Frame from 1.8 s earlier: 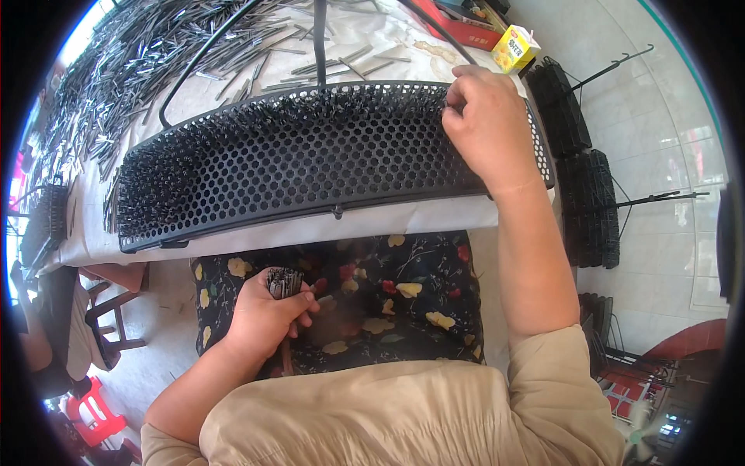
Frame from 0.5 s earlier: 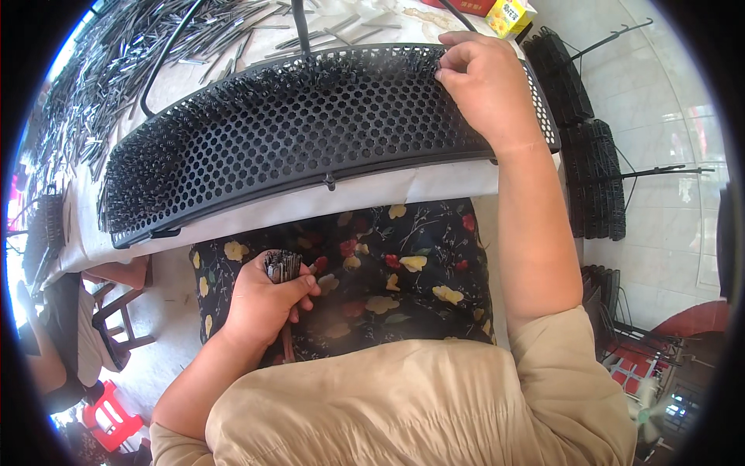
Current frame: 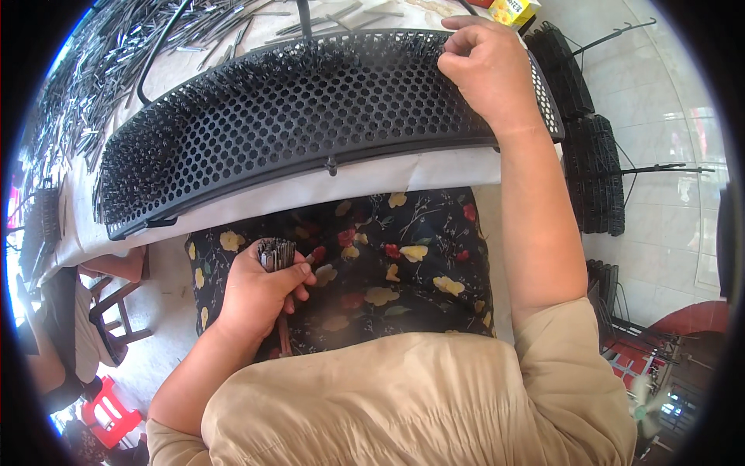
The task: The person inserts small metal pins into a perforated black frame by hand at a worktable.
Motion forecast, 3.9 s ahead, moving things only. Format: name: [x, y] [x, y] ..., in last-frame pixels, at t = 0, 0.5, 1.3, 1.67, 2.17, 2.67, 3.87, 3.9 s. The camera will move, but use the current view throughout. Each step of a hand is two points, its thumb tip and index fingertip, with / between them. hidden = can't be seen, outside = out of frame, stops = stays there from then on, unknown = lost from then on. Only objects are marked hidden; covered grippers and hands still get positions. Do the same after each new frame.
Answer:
right hand: [451, 53]/[454, 52] [448, 40]/[451, 40] [449, 48]/[447, 37] [461, 51]/[465, 52] [449, 52]/[452, 49] [447, 54]/[450, 53] [497, 164]/[494, 142] [493, 168]/[488, 147]

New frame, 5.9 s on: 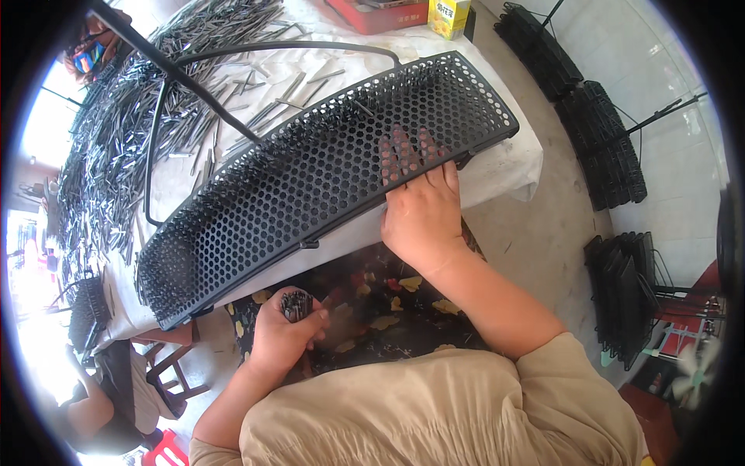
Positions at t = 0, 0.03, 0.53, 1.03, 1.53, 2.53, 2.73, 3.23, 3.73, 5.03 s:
bundle of metal pins: [296, 305] [295, 306] [304, 87] [358, 64] [366, 62] [382, 57] [382, 56] [371, 62] [369, 67] [322, 276]
perforated black frame: [296, 186] [295, 186] [312, 177] [299, 178] [296, 180] [304, 182] [305, 182] [307, 184] [306, 185] [290, 180]
left hand: [325, 311]/[315, 308] [325, 313]/[315, 310] [329, 108]/[301, 102] [338, 83]/[326, 75] [347, 86]/[327, 78] [364, 75]/[347, 71] [366, 78]/[348, 74] [370, 85]/[349, 84] [359, 97]/[338, 90] [351, 288]/[352, 277]
right hand: [394, 191]/[388, 143] [394, 190]/[387, 143] [394, 185]/[386, 139] [386, 188]/[375, 142] [384, 189]/[376, 143] [385, 190]/[381, 145] [386, 190]/[381, 146] [384, 190]/[379, 146] [383, 192]/[377, 147] [349, 291]/[343, 279]

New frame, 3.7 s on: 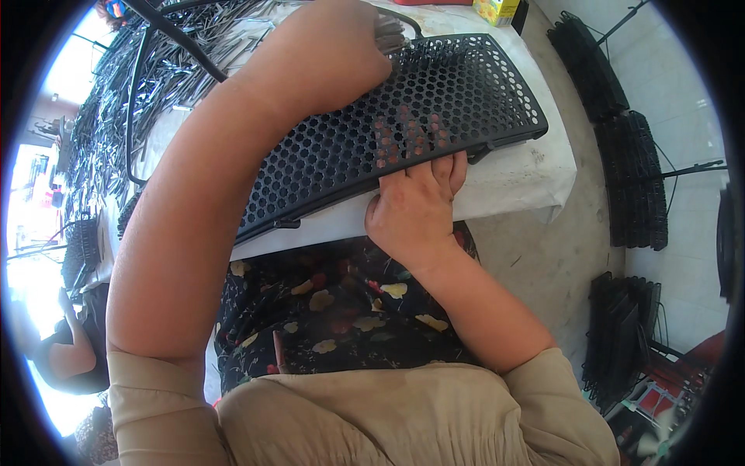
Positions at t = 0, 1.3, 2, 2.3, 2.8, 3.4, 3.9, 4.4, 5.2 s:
bundle of metal pins: [389, 34] [296, 264] [305, 226] [318, 214] [330, 223] [330, 224] [334, 225] [340, 227] [331, 227]
perforated black frame: [303, 158] [287, 149] stops
small pinch of metal pins: hidden hidden [357, 225] [369, 212] [430, 79] [403, 74] hidden hidden hidden
left hand: [370, 67]/[349, 56] [324, 284]/[329, 271] [343, 242]/[349, 225] [354, 227]/[362, 219] [357, 241]/[363, 235] [356, 243]/[359, 240] [362, 245]/[364, 240] [369, 248]/[371, 242] [375, 244]/[377, 235]
right hand: [386, 181]/[386, 129] [320, 287]/[317, 272] [343, 230]/[343, 185] [376, 191]/[374, 171] [449, 63]/[448, 56] [414, 77]/[411, 60] [437, 80]/[432, 61] [423, 71]/[413, 52] [379, 214]/[375, 192]

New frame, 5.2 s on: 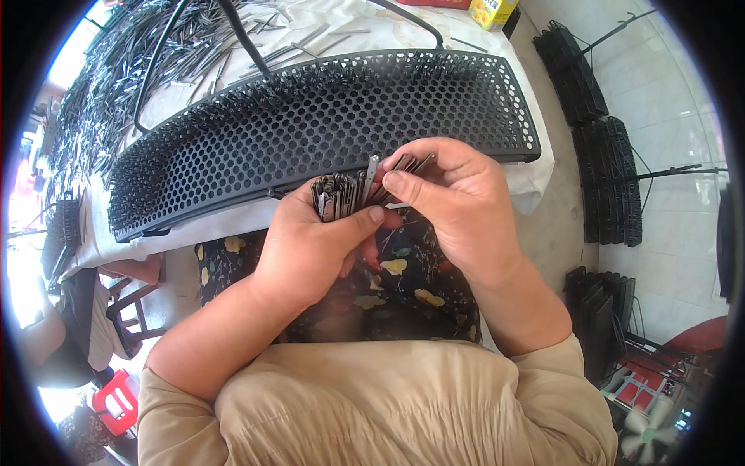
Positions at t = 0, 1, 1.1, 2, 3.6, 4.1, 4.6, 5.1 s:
bundle of metal pins: [340, 196] [353, 189] [353, 192] [358, 197] hidden [353, 195] [356, 198] [367, 209]
small pinch of metal pins: [403, 175] [467, 66] [463, 59] [455, 49] [462, 49] [459, 71] hidden hidden
right hand: [391, 181]/[385, 162] [472, 58]/[473, 46] [463, 55]/[460, 36] [453, 54]/[450, 33] [468, 55]/[464, 40] [464, 65]/[456, 48] [471, 67]/[460, 51] [411, 194]/[404, 186]

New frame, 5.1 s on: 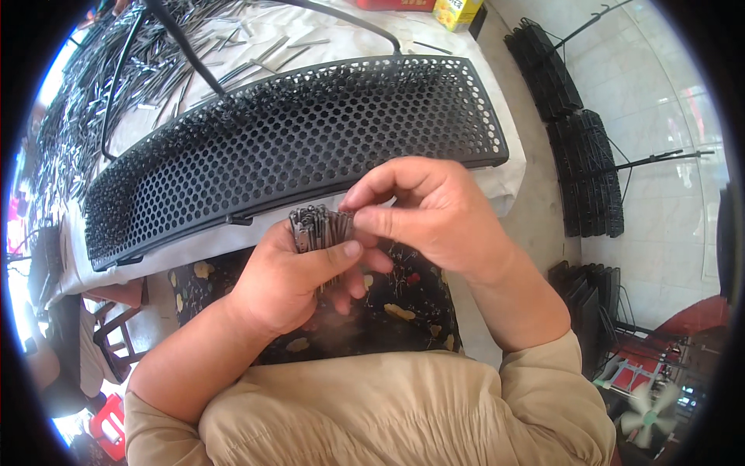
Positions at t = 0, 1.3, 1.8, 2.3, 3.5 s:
bundle of metal pins: [320, 230] [316, 222] [305, 230] [165, 291] [153, 263]
left hand: [357, 249]/[370, 241] [354, 244]/[353, 233] [339, 247]/[345, 236] [180, 284]/[191, 280] [166, 260]/[172, 255]
right hand: [362, 212]/[355, 204] [453, 64]/[461, 58] [463, 63]/[472, 56] [169, 164]/[167, 157] [132, 155]/[135, 147]

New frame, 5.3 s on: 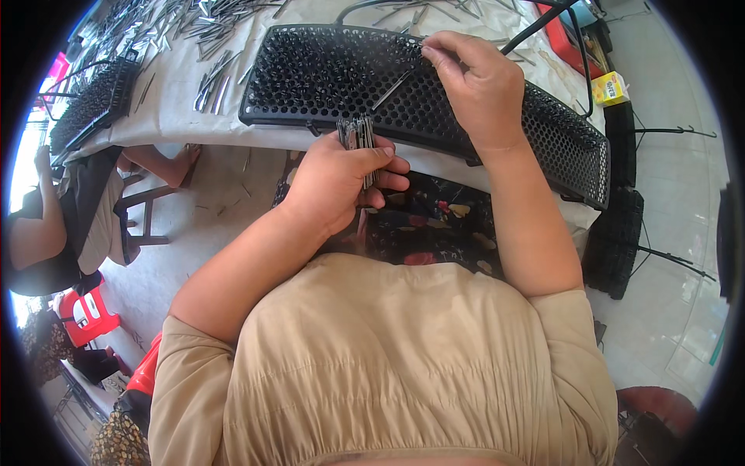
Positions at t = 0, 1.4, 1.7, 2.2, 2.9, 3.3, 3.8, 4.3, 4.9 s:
bundle of metal pins: [357, 139] [370, 146] [388, 154] [372, 143] [382, 143] [383, 137] [375, 141] stops
thin metal pin: hidden hidden [413, 145] [448, 59] hidden hidden hidden hidden hidden
small pinch of metal pins: hidden hidden hidden hidden hidden [410, 130] [469, 74] [471, 76] [476, 78]
left hand: [389, 148]/[393, 149] [391, 153]/[405, 149] [413, 172]/[427, 163] [393, 155]/[400, 150] [402, 153]/[410, 149] [407, 150]/[415, 143] [401, 155]/[405, 153] stops
right hand: [431, 51]/[433, 41] [428, 154]/[423, 131] [420, 157]/[412, 125] [463, 63]/[467, 47] [426, 72]/[420, 51] [415, 140]/[406, 112] [485, 67]/[487, 58] [490, 77]/[491, 68] [497, 83]/[497, 75]

